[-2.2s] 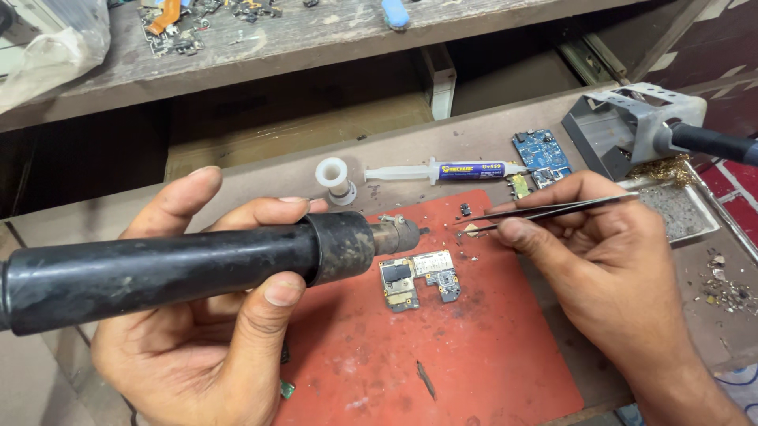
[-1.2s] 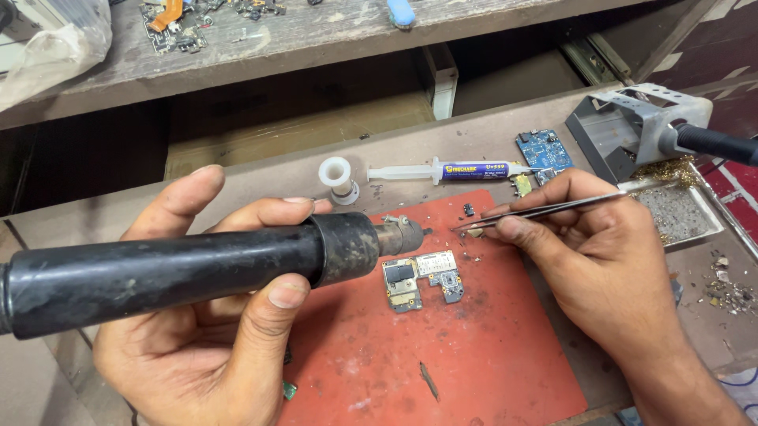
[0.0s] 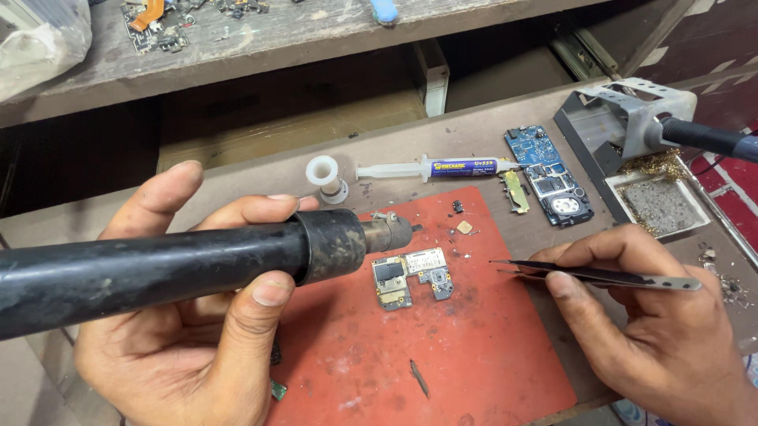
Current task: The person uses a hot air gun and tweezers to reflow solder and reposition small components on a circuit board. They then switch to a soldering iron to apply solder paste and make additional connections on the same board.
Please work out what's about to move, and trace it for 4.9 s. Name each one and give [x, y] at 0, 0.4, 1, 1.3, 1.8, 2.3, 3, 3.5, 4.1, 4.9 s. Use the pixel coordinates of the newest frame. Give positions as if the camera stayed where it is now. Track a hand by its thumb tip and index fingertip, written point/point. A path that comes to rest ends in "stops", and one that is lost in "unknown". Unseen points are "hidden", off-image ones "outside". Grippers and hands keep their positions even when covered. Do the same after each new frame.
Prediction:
black hot air gun: [194, 264] [193, 266] [190, 266] [192, 265] [197, 266] [197, 266] [198, 267] [201, 266] [204, 265] [239, 270]
metal tweezers: [595, 276] [562, 258] [571, 246] [573, 285] [578, 218] [581, 231] [582, 231] [577, 224] [575, 228] [542, 257]
left hand: [280, 259]/[184, 169] [278, 260]/[175, 169] [278, 259]/[176, 168] [281, 261]/[183, 168] [288, 260]/[190, 170] [287, 260]/[189, 169] [288, 261]/[190, 171] [290, 263]/[194, 171] [291, 263]/[194, 171] [314, 280]/[235, 189]
right hand: [560, 283]/[566, 266] [524, 281]/[515, 265] [530, 271]/[521, 253] [539, 291]/[514, 269] [543, 246]/[542, 219] [537, 251]/[538, 243] [537, 248]/[535, 238] [537, 247]/[536, 233] [533, 251]/[531, 239] [499, 280]/[501, 265]

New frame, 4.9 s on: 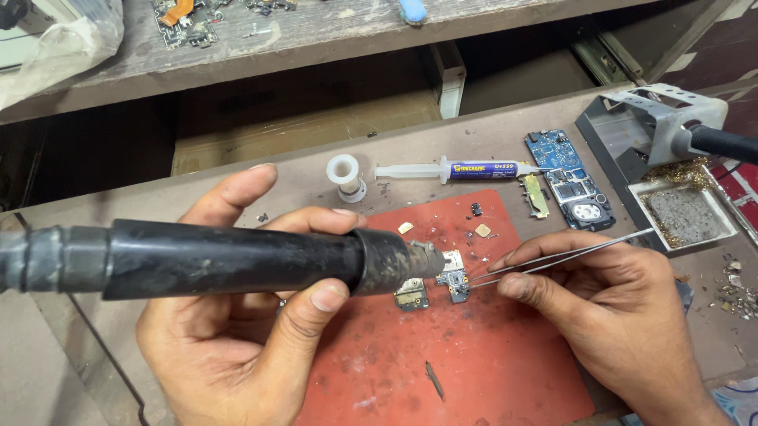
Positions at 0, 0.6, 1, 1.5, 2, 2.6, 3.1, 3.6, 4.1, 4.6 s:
black hot air gun: [267, 260] [285, 262] [284, 262] [298, 264] stops
left hand: [338, 273]/[263, 181] [350, 279]/[279, 181] [351, 279]/[280, 181] [363, 288]/[286, 179] [365, 287]/[279, 172] stops

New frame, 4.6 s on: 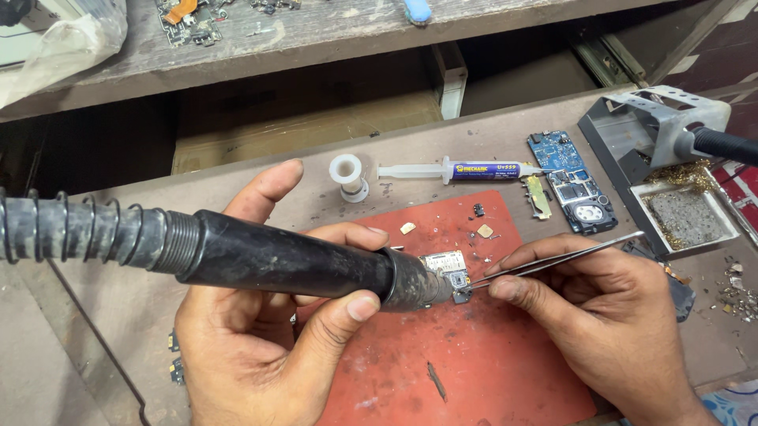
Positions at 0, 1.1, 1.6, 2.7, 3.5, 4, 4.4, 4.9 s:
metal tweezers: [554, 260] [550, 260] [551, 258] [607, 239] [608, 242] [589, 227] [589, 231] [579, 241]
left hand: [374, 291]/[288, 170] [375, 292]/[288, 172] [375, 291]/[286, 172] [366, 287]/[275, 167] [365, 286]/[269, 165] [363, 287]/[269, 164] [367, 287]/[276, 167] [371, 291]/[285, 174]
right hand: [507, 284]/[510, 263] [505, 285]/[507, 263] [503, 286]/[505, 265] [586, 255]/[576, 235] [573, 251]/[572, 233] [547, 238]/[553, 215] [545, 241]/[549, 218] [534, 246]/[547, 223]

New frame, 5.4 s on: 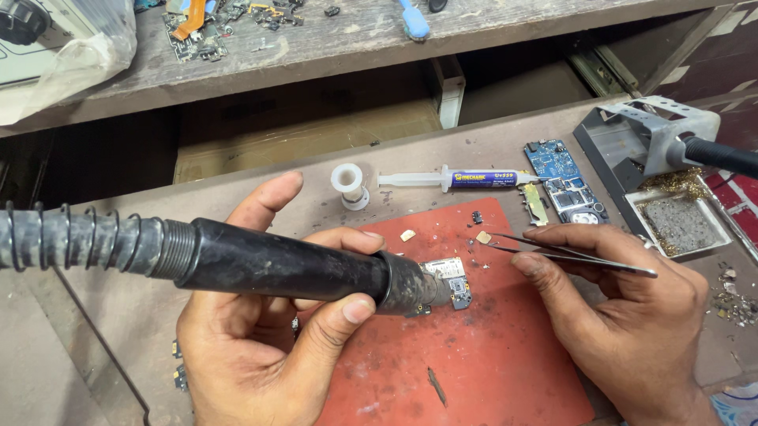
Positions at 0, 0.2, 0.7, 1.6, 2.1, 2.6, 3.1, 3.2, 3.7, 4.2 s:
metal tweezers: [570, 254] [572, 251] [586, 238] [583, 239] [573, 213] stops
right hand: [527, 254]/[542, 228] [531, 252]/[543, 231] [547, 244]/[553, 223] [545, 246]/[549, 224] [555, 221]/[553, 207] [555, 221]/[550, 203] [548, 227]/[549, 209] [548, 227]/[549, 209] [547, 222]/[549, 207] [546, 221]/[558, 205]

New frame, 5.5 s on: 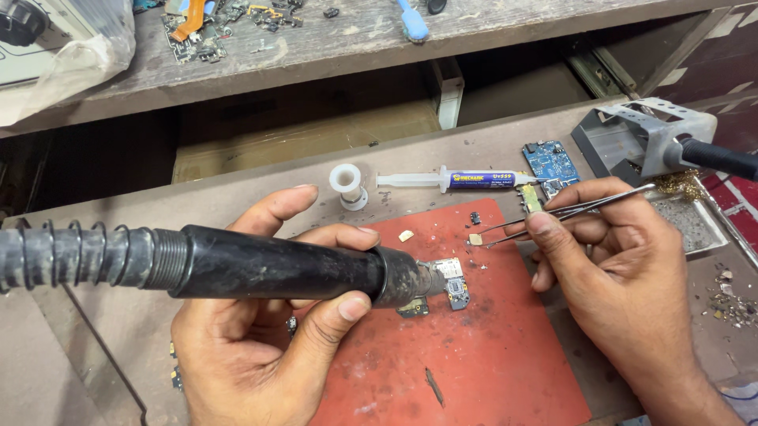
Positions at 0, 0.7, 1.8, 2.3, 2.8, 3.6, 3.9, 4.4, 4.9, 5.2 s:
metal tweezers: [568, 213] [566, 215] [573, 218] [581, 220] [571, 220] [569, 221] [570, 221] [568, 234] [556, 249] [557, 251]
small beige square chip: [475, 239] [474, 244] [476, 246] [476, 247] [476, 247] [477, 246] [477, 247] [470, 270] [459, 285] [457, 287]
right hand: [537, 224]/[550, 208] [538, 227]/[546, 210] [547, 230]/[557, 210] [552, 227]/[565, 209] [540, 230]/[548, 212] [540, 235]/[544, 219] [542, 233]/[542, 218] [549, 249]/[553, 224] [538, 266]/[541, 240] [535, 268]/[537, 241]

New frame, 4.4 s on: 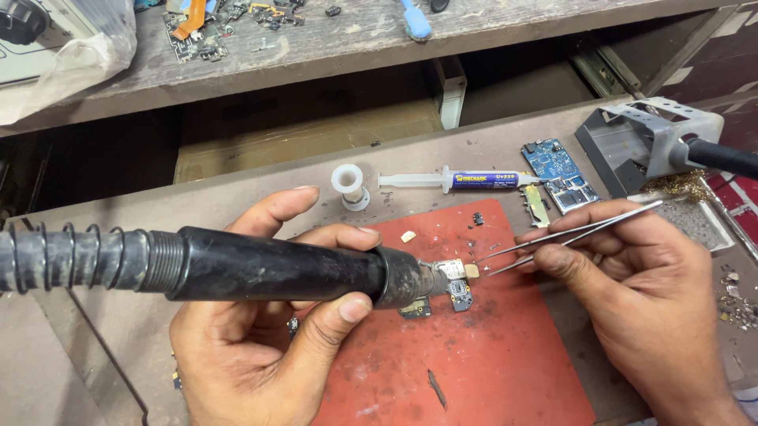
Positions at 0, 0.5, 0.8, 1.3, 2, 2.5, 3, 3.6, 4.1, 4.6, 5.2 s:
black hot air gun: [298, 272] [302, 268] [305, 267] [313, 267] stops
metal tweezers: [570, 235] [557, 250] [558, 253] [553, 253] [550, 252] [550, 252] [553, 253] stops
small beige square chip: [471, 271] [460, 286] stops
left hand: [364, 294]/[304, 198] [364, 292]/[306, 199] [368, 293]/[302, 193] [374, 292]/[308, 193] [377, 295]/[313, 192] [376, 293]/[314, 191] [376, 293]/[315, 191] [378, 295]/[316, 191] [376, 296]/[318, 194] stops
right hand: [551, 250]/[555, 225] [540, 267]/[542, 241] [536, 269]/[538, 242] [533, 270]/[535, 243] [528, 270]/[531, 245] [529, 271]/[532, 243] [532, 273]/[538, 242] [530, 272]/[535, 244] [526, 276]/[532, 247] [528, 275]/[532, 244] [535, 271]/[542, 242]

